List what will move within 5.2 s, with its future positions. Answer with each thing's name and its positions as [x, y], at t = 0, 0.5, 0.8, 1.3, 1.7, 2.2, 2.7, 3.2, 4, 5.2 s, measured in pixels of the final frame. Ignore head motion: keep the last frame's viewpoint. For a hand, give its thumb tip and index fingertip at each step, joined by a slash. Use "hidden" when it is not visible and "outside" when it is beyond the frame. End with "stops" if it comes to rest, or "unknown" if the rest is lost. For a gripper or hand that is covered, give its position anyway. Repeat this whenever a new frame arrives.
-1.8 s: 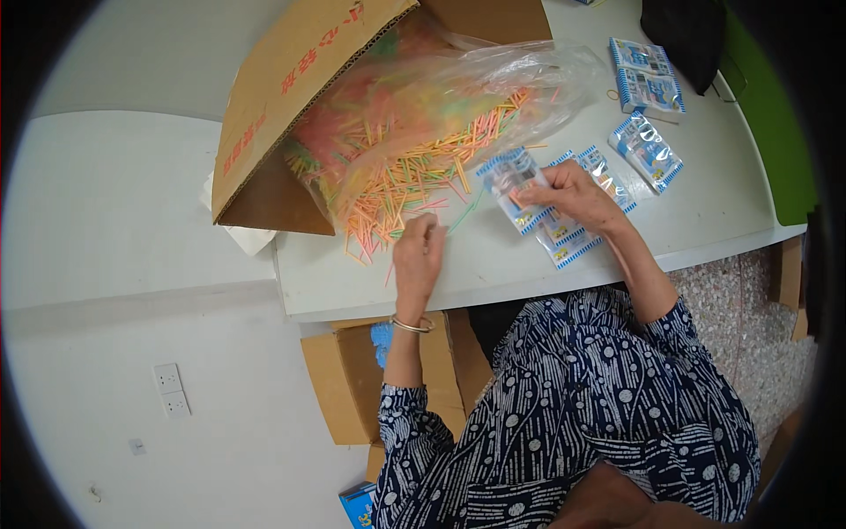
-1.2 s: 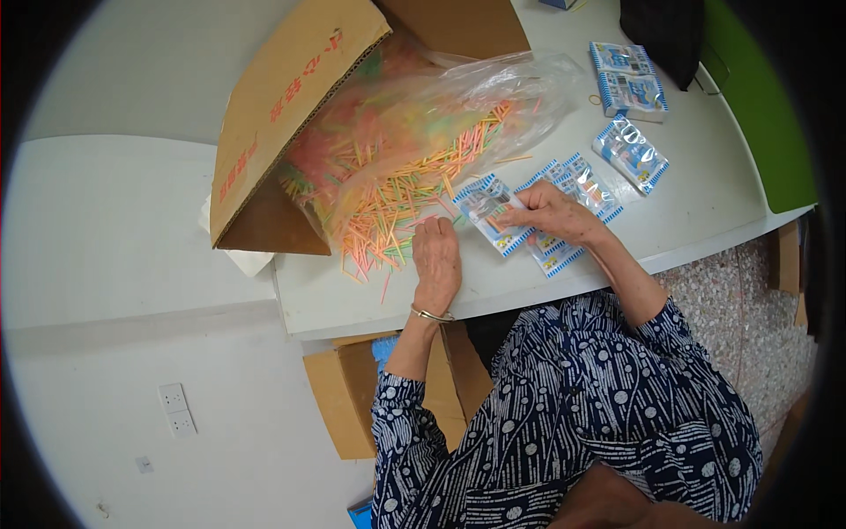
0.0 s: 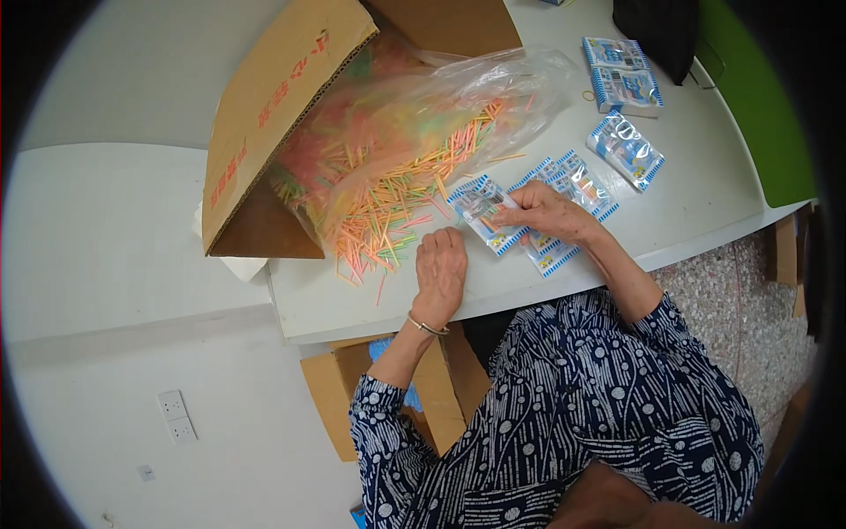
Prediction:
blue and white plastic packet: [488, 214] [484, 231] [490, 237] [490, 233] [495, 228] [521, 221] [536, 252] stops
blue and white plastic packet: [625, 151] [625, 151] [625, 151] [625, 151] [625, 151] [625, 151] [625, 151] [625, 140] [510, 256] [493, 250]
few thin colored straws: [438, 231] [419, 201] [456, 213] [478, 225] hidden hidden hidden hidden hidden hidden
left hand: [445, 257]/[449, 240] [421, 204]/[397, 180] [450, 216]/[443, 199] [463, 224]/[461, 207] [487, 222]/[461, 187] [503, 224]/[479, 186] [527, 244]/[510, 211] [524, 240]/[512, 213] [484, 245]/[481, 235] [390, 237]/[388, 205]
right hand: [494, 219]/[497, 229] [495, 234]/[490, 241] [494, 243]/[488, 249] [492, 244]/[489, 249] [499, 241]/[506, 247] [514, 239]/[533, 244] [620, 151]/[634, 130] [631, 141]/[636, 135] [505, 245]/[511, 238] [508, 234]/[523, 235]

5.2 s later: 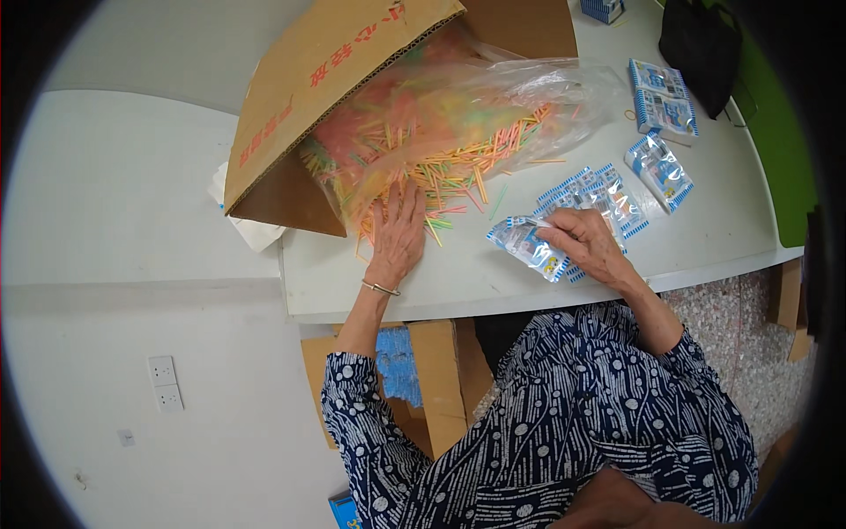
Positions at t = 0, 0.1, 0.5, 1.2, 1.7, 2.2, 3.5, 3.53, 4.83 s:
blue and white plastic packet: [530, 247] [531, 247] [532, 247] [524, 220] [524, 224] [522, 218] [514, 231] [515, 231] [517, 241]
bunch of green, yellow and pink straws: hidden hidden hidden [419, 200] [453, 212] [430, 204] [456, 196] [458, 196] [518, 245]
left hand: [417, 224]/[420, 191] [418, 220]/[420, 184] [419, 201]/[420, 179] [436, 193]/[444, 190] [454, 197]/[448, 188] [428, 188]/[433, 184] [420, 166]/[434, 170] [425, 167]/[439, 171] [487, 215]/[492, 196]
right hand: [544, 234]/[556, 238] [544, 234]/[558, 239] [546, 234]/[559, 240] [538, 211]/[534, 221] [539, 216]/[537, 223] [537, 212]/[534, 218] [526, 226]/[522, 238] [526, 226]/[522, 239] [530, 235]/[517, 234]

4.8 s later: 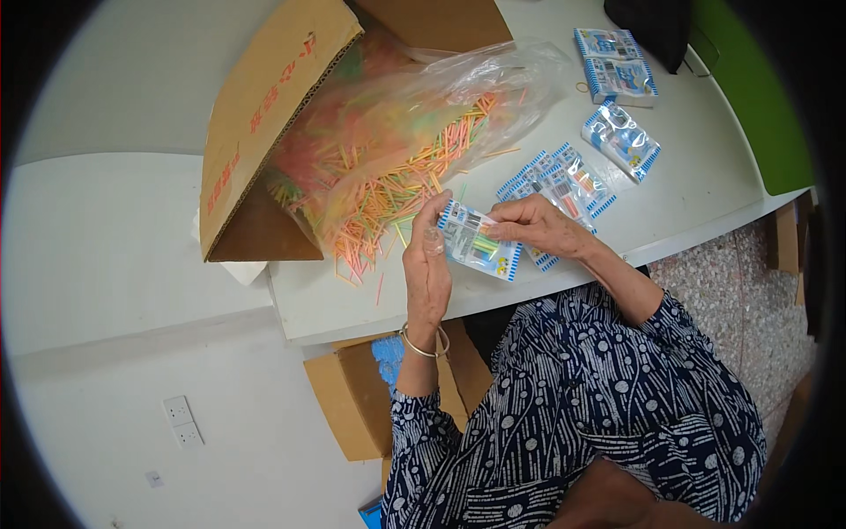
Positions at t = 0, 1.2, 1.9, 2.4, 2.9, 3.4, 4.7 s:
blue and white plastic packet: [478, 241] [500, 255] [531, 249] [542, 207] [529, 191] [536, 200] [413, 420]
batch of filled blue and white packets: [568, 189] [568, 189] [557, 196] [541, 196] [527, 182] [536, 191] [408, 419]
bunch of green, yellow and pink straws: [482, 243] [503, 267] [530, 249] hidden hidden hidden hidden
left hand: [439, 223]/[444, 202] [497, 241]/[494, 217] [516, 262]/[505, 230] [530, 217]/[507, 186] [545, 206]/[522, 165] [557, 224]/[509, 166] [406, 418]/[390, 414]
right hand: [490, 234]/[480, 233] [500, 261]/[509, 260] [578, 178]/[587, 159] [546, 208]/[556, 179] [542, 199]/[534, 148] [549, 227]/[546, 160] [579, 195]/[566, 152]

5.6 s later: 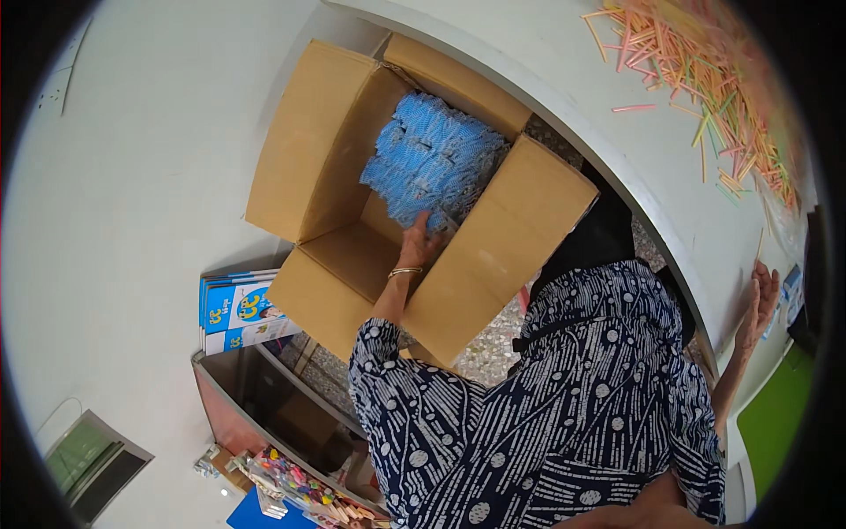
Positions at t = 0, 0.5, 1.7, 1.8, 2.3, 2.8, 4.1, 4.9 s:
blue and white plastic packet: hidden hidden [757, 269] [757, 268] [736, 261] [742, 255] hidden hidden
large clear plastic bag of straws: [740, 86] [740, 86] [740, 86] [740, 86] [740, 86] [740, 86] [715, 74] [748, 87]
left hand: [440, 238]/[430, 215] [414, 232]/[417, 210] [748, 271]/[754, 253] [742, 258]/[745, 247] [726, 224]/[725, 214] [736, 214]/[733, 210] unknown
right hand: [758, 283]/[771, 267] [759, 287]/[777, 274] [746, 282]/[759, 280] [747, 276]/[760, 273] [739, 256]/[733, 250] [748, 252]/[739, 254] unknown

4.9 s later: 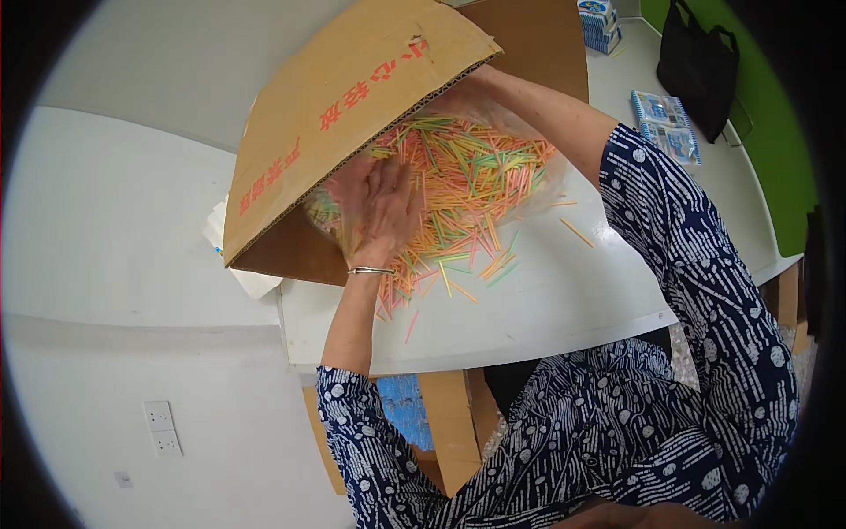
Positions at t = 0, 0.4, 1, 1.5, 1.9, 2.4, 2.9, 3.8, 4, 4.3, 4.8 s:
blue and white plastic packet: hidden hidden hidden [447, 101] [536, 207] [538, 237] [532, 220] [531, 236] [531, 240] stops
bunch of orange straws: hidden hidden hidden hidden hidden [400, 174] [433, 197] [462, 214] [455, 208] [450, 208] [439, 207]
large clear plastic bag of straws: [443, 179] [452, 174] [417, 196] [441, 177] [437, 165] stops
left hand: [417, 191]/[406, 166] [357, 145]/[339, 129] [338, 178]/[323, 159] [434, 202]/[414, 171] [426, 189]/[419, 165] [418, 185]/[414, 169] [416, 177]/[425, 174] [454, 193]/[460, 191] [447, 188]/[457, 187] [450, 193]/[457, 192] [429, 189]/[441, 187]
right hand: [411, 67]/[400, 60] [435, 28]/[425, 27] [424, 32]/[399, 25] [424, 69]/[417, 72] [542, 196]/[535, 207] [546, 230]/[536, 235] [539, 224]/[535, 232] [539, 232]/[532, 239] [538, 234]/[532, 240] [536, 236]/[532, 247] [536, 237]/[530, 247]

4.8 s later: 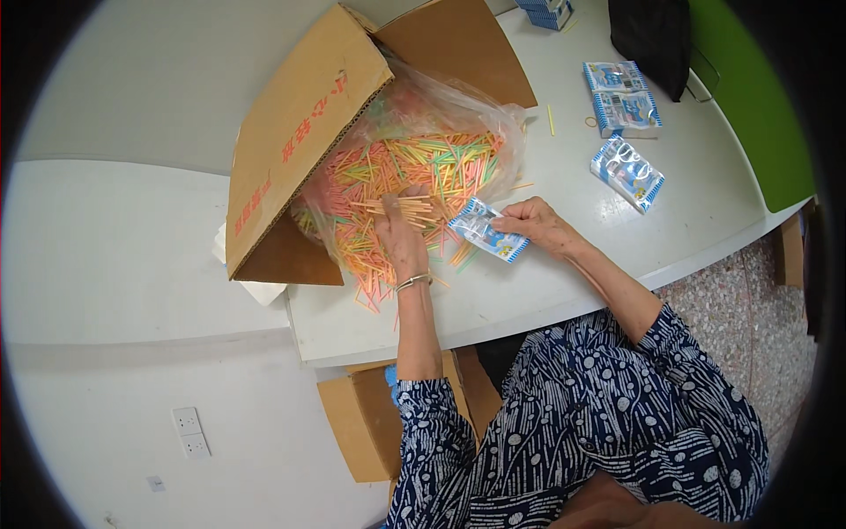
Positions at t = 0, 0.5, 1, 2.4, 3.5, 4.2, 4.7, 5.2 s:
blue and white plastic packet: [489, 230] [489, 234] [493, 248] [483, 245] [481, 235] [493, 247] [534, 273] [549, 283]
bunch of orange straws: [403, 208] [409, 212] [432, 221] [443, 222] [485, 239] [498, 251] [535, 273] [549, 282]
left hand: [392, 193]/[403, 190] [388, 191]/[395, 196] [406, 198]/[424, 201] [418, 211]/[426, 202] [413, 199]/[408, 183] [491, 239]/[484, 216] [528, 260]/[522, 241] [529, 219]/[533, 194]
right hand: [494, 223]/[493, 233] [495, 229]/[492, 239] [496, 242]/[495, 253] [490, 235]/[483, 236] [492, 226]/[482, 227] [501, 265]/[502, 262] [540, 286]/[548, 278] [632, 172]/[639, 156]

